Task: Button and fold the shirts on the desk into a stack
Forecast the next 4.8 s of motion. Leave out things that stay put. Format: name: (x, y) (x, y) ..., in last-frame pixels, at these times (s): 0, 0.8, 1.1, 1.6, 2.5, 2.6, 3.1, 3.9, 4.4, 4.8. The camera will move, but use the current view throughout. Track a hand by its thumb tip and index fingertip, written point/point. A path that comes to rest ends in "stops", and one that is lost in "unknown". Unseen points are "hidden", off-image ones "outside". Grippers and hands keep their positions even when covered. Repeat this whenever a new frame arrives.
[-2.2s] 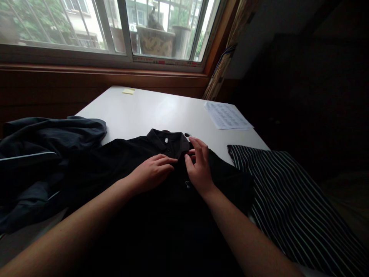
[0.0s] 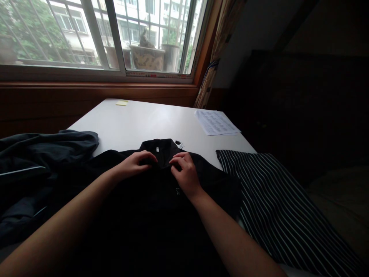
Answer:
left hand: (152, 166)/(157, 162) (157, 165)/(159, 164) (161, 166)/(162, 164) (161, 166)/(161, 164) (163, 166)/(163, 163) (164, 166)/(164, 161) (163, 167)/(167, 162) (163, 166)/(165, 165) stops
right hand: (174, 165)/(170, 164) (172, 165)/(167, 166) (170, 166)/(166, 167) (171, 163)/(171, 160) (169, 166)/(171, 160) (170, 167)/(169, 160) (169, 169)/(168, 162) (164, 168)/(165, 164) (165, 167)/(165, 162) (165, 164)/(164, 164)

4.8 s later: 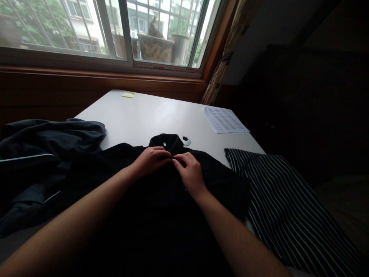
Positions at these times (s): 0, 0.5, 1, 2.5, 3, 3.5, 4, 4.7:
left hand: (171, 160)/(172, 158) (170, 159)/(172, 157) (170, 160)/(172, 157) (170, 159)/(172, 152) (168, 153)/(170, 147) (169, 157)/(171, 152) (171, 161)/(171, 157) (170, 161)/(176, 153)
right hand: (175, 160)/(173, 159) (175, 159)/(175, 161) (175, 161)/(175, 162) (178, 161)/(176, 160) (181, 157)/(178, 154) (175, 159)/(175, 153) stops

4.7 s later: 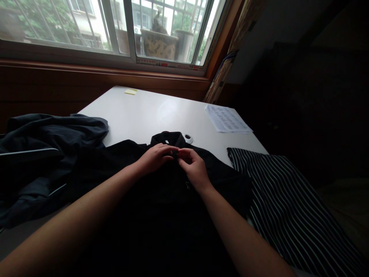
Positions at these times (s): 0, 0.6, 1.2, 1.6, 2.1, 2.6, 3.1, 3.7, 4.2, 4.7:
black polo shirt: (168, 205) (168, 206) (168, 207) (167, 207) (167, 206) (167, 206) (167, 207) (167, 206) (163, 207) (161, 206)
left hand: (173, 158)/(179, 151) (174, 156)/(174, 155) (171, 157)/(171, 155) (170, 157)/(172, 157) (170, 157)/(173, 154) (170, 156)/(171, 151) (170, 159)/(173, 151) (164, 155)/(172, 150) (153, 143)/(158, 136) (143, 142)/(143, 130)
right hand: (179, 159)/(179, 151) (179, 158)/(180, 153) (179, 156)/(178, 154) (176, 158)/(173, 156) (176, 158)/(175, 156) (176, 159)/(173, 156) (174, 161)/(173, 158) (178, 158)/(177, 158) (171, 165)/(166, 158) (181, 162)/(178, 154)

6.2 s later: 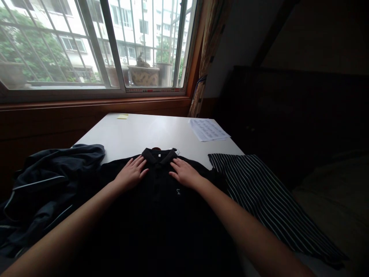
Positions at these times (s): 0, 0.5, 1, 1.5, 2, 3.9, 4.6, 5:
left hand: (148, 170)/(148, 160) (154, 172)/(159, 166) (156, 183)/(159, 167) (148, 187)/(149, 171) (148, 187)/(149, 171) (203, 170)/(199, 159) (197, 159)/(197, 157) (200, 155)/(201, 159)
right hand: (170, 172)/(171, 162) (171, 162)/(168, 159) (170, 167)/(166, 156) (202, 171)/(202, 163) (222, 174)/(222, 169) unknown

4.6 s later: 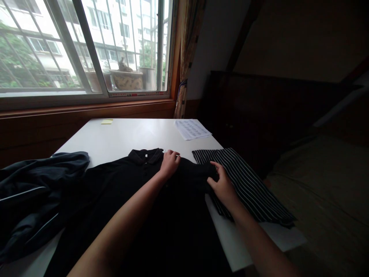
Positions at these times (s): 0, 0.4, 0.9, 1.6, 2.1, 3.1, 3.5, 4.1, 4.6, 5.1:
left hand: (181, 156)/(181, 154) (182, 152)/(185, 156) (177, 164)/(176, 153) (165, 181)/(171, 164) (184, 181)/(186, 170) (183, 170)/(184, 159) (182, 164)/(182, 154) (185, 171)/(183, 159) (185, 166)/(184, 155) (193, 190)/(191, 175)
right hand: (210, 177)/(212, 162) (194, 184)/(181, 169) (179, 202)/(168, 188) (203, 203)/(194, 199) (194, 206)/(186, 200) (190, 224)/(182, 200) (194, 230)/(187, 205) (195, 229)/(186, 205) (200, 226)/(191, 208) (204, 221)/(191, 208)

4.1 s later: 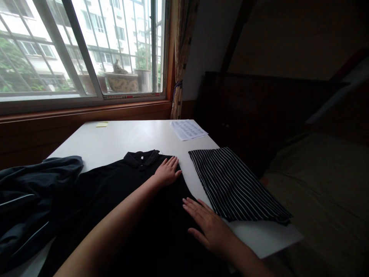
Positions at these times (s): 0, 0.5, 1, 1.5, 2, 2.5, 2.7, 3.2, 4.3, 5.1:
left hand: (182, 172)/(179, 160) (182, 167)/(180, 156) (189, 191)/(188, 176) (185, 171)/(184, 160) (185, 179)/(186, 167) (181, 176)/(180, 163) (179, 169)/(178, 158) (171, 161)/(171, 151) (184, 172)/(186, 169) (184, 186)/(188, 176)
right hand: (191, 231)/(182, 206) (197, 227)/(187, 209) (200, 223)/(187, 210) (201, 222)/(187, 210) (201, 222)/(187, 210) (201, 221)/(187, 209) (201, 221)/(187, 210) (201, 222)/(188, 210) (200, 226)/(187, 211) (205, 218)/(193, 207)

